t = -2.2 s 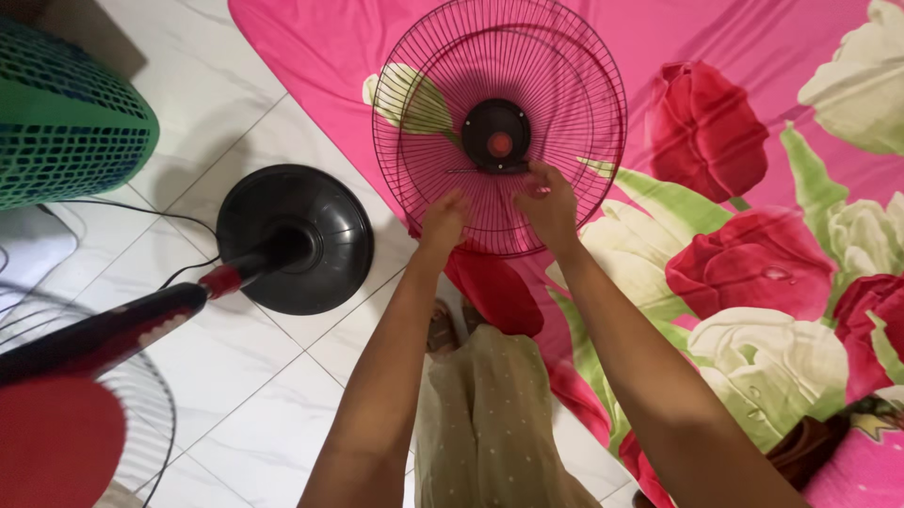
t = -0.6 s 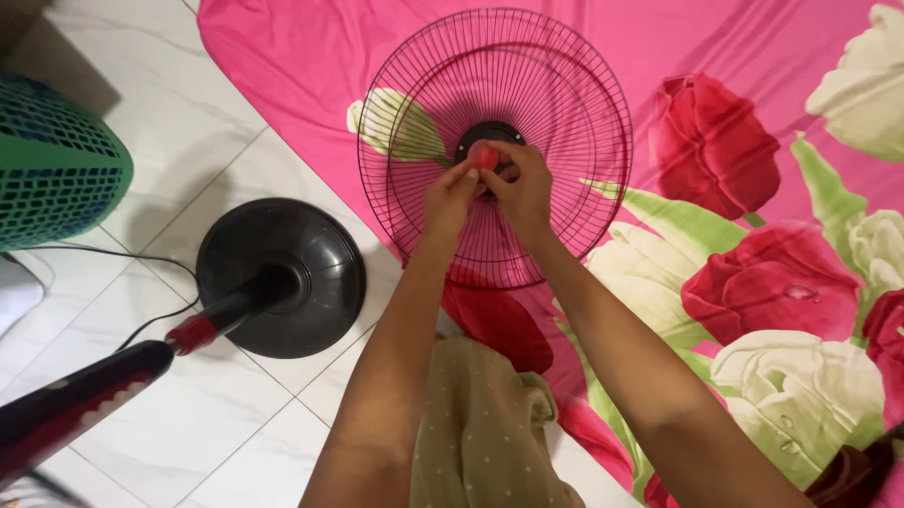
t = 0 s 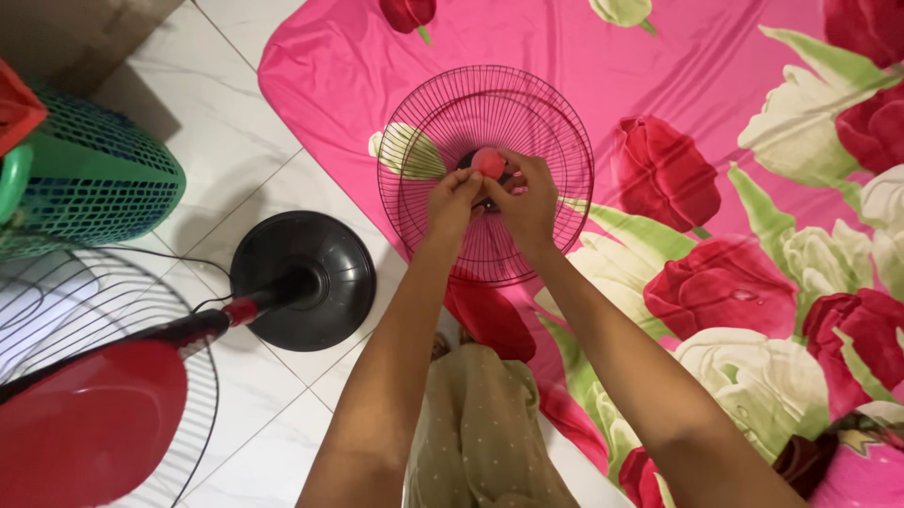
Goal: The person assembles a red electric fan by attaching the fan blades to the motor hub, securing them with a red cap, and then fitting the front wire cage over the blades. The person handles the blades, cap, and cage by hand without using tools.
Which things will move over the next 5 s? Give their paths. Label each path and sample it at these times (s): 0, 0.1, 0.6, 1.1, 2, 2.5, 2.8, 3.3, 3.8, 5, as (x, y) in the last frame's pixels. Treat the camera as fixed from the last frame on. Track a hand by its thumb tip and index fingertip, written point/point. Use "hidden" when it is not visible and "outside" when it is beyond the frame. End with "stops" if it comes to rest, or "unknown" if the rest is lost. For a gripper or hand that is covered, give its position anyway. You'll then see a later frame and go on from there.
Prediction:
red fan blade cap: (487, 162) (488, 167) (475, 179) (411, 209) (180, 368) (73, 429) (39, 457) (14, 467) outside outside
red three-blade fan propeller: (78, 430) (78, 430) (78, 430) (78, 430) (78, 430) (78, 430) (78, 430) (86, 361) (100, 349) (112, 321)
left hand: (476, 175)/(480, 172) (473, 179)/(478, 177) (460, 195)/(464, 187) (397, 225)/(403, 212) (199, 362)/(199, 337) (120, 425)/(120, 403) (82, 460)/(75, 440) outside outside outside/(22, 460)
right hand: (485, 181)/(502, 150) (486, 186)/(501, 152) (478, 207)/(490, 166) (413, 247)/(420, 192) (184, 409)/(120, 378) (47, 478)/(55, 435) (38, 483)/(37, 449) (46, 466)/(10, 444) (38, 482)/outside (13, 490)/outside

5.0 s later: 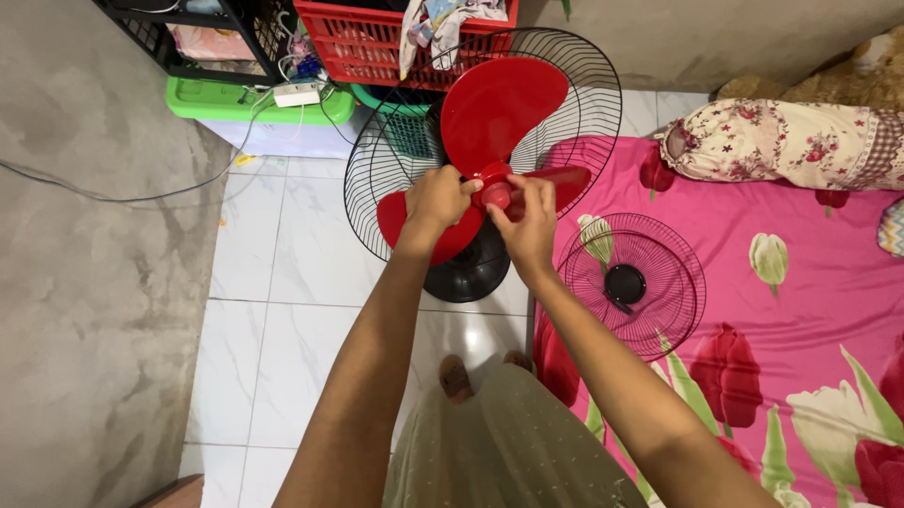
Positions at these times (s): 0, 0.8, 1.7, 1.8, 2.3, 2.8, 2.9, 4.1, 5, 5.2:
left hand: (482, 180)/(457, 196) (480, 183)/(457, 196) (484, 199)/(464, 186) (484, 200)/(463, 186) (476, 200)/(461, 186) stops
right hand: (491, 206)/(510, 180) (496, 212)/(488, 195) (496, 204)/(499, 205) (495, 204)/(497, 206) (490, 207)/(503, 187) (492, 214)/(482, 190) (492, 214)/(485, 191) (488, 208)/(494, 185) (504, 197)/(503, 196) (495, 194)/(503, 190)

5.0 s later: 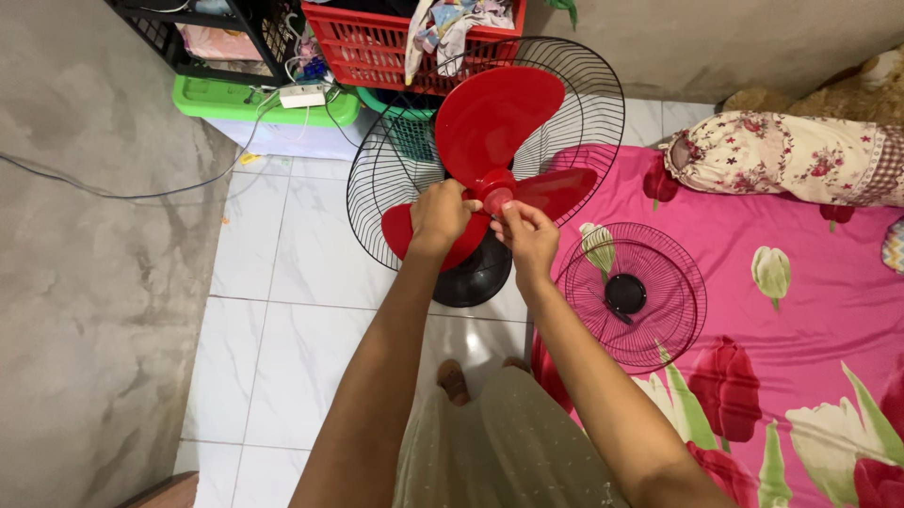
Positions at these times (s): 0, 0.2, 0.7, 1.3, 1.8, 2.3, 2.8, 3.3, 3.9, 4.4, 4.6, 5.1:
right hand: (509, 206)/(507, 205) (500, 203)/(508, 199) (492, 216)/(494, 195) (504, 217)/(514, 195) (492, 210)/(506, 192) (496, 219)/(489, 197) (482, 224)/(479, 205) (494, 202)/(507, 198) (495, 216)/(488, 196) (495, 207)/(515, 195) (495, 204)/(514, 189) (495, 208)/(500, 188)

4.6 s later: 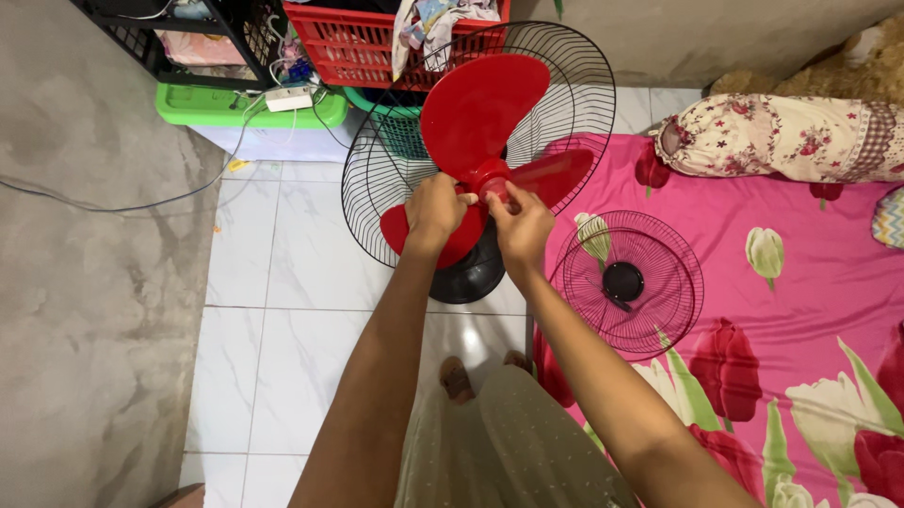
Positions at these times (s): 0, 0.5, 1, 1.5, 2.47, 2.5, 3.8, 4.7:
right hand: (489, 196)/(508, 181) (490, 200)/(494, 181) (493, 212)/(483, 190) (509, 194)/(514, 197) (491, 210)/(496, 189) (491, 212)/(495, 190) (490, 208)/(493, 190) (508, 193)/(506, 201)

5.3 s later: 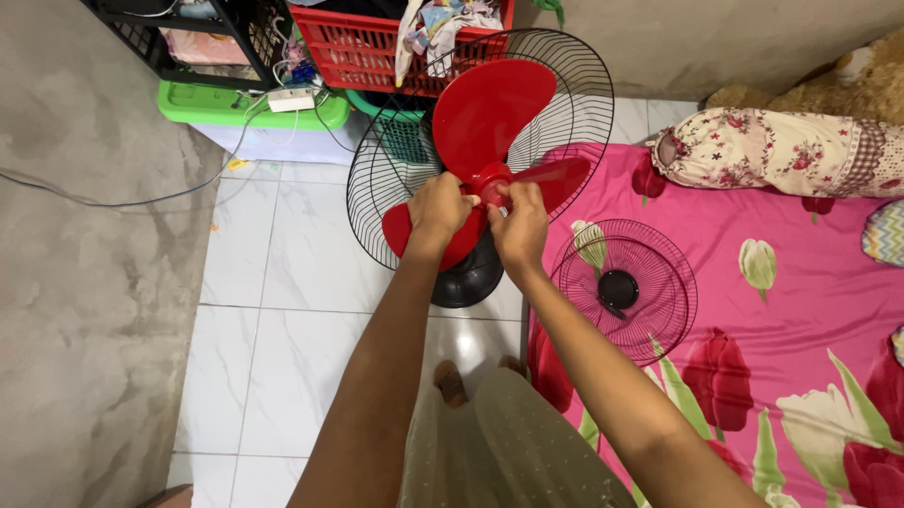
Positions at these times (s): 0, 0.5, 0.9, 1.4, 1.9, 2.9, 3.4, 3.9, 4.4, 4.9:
right hand: (491, 207)/(504, 191) (494, 220)/(487, 197) (515, 189)/(507, 205) (490, 197)/(506, 200) (492, 213)/(493, 192) (494, 186)/(499, 209) (489, 202)/(511, 197) (489, 189)/(491, 207) (499, 180)/(487, 207) (488, 203)/(511, 203)

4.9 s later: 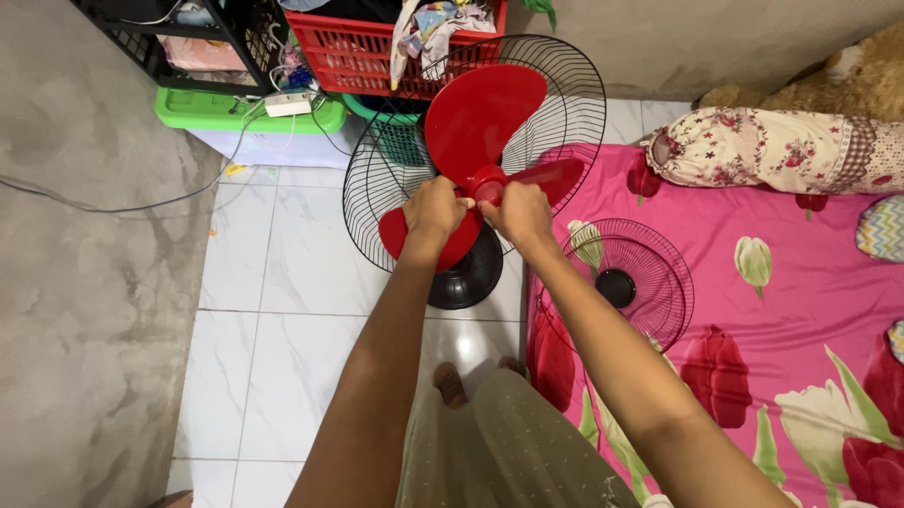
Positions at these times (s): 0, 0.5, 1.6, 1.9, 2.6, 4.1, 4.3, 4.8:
right hand: (483, 207)/(506, 208) (478, 206)/(490, 220) (483, 209)/(504, 199) (483, 210)/(505, 194) (490, 189)/(494, 213) (483, 189)/(494, 218) (481, 201)/(506, 210) (490, 209)/(497, 185)

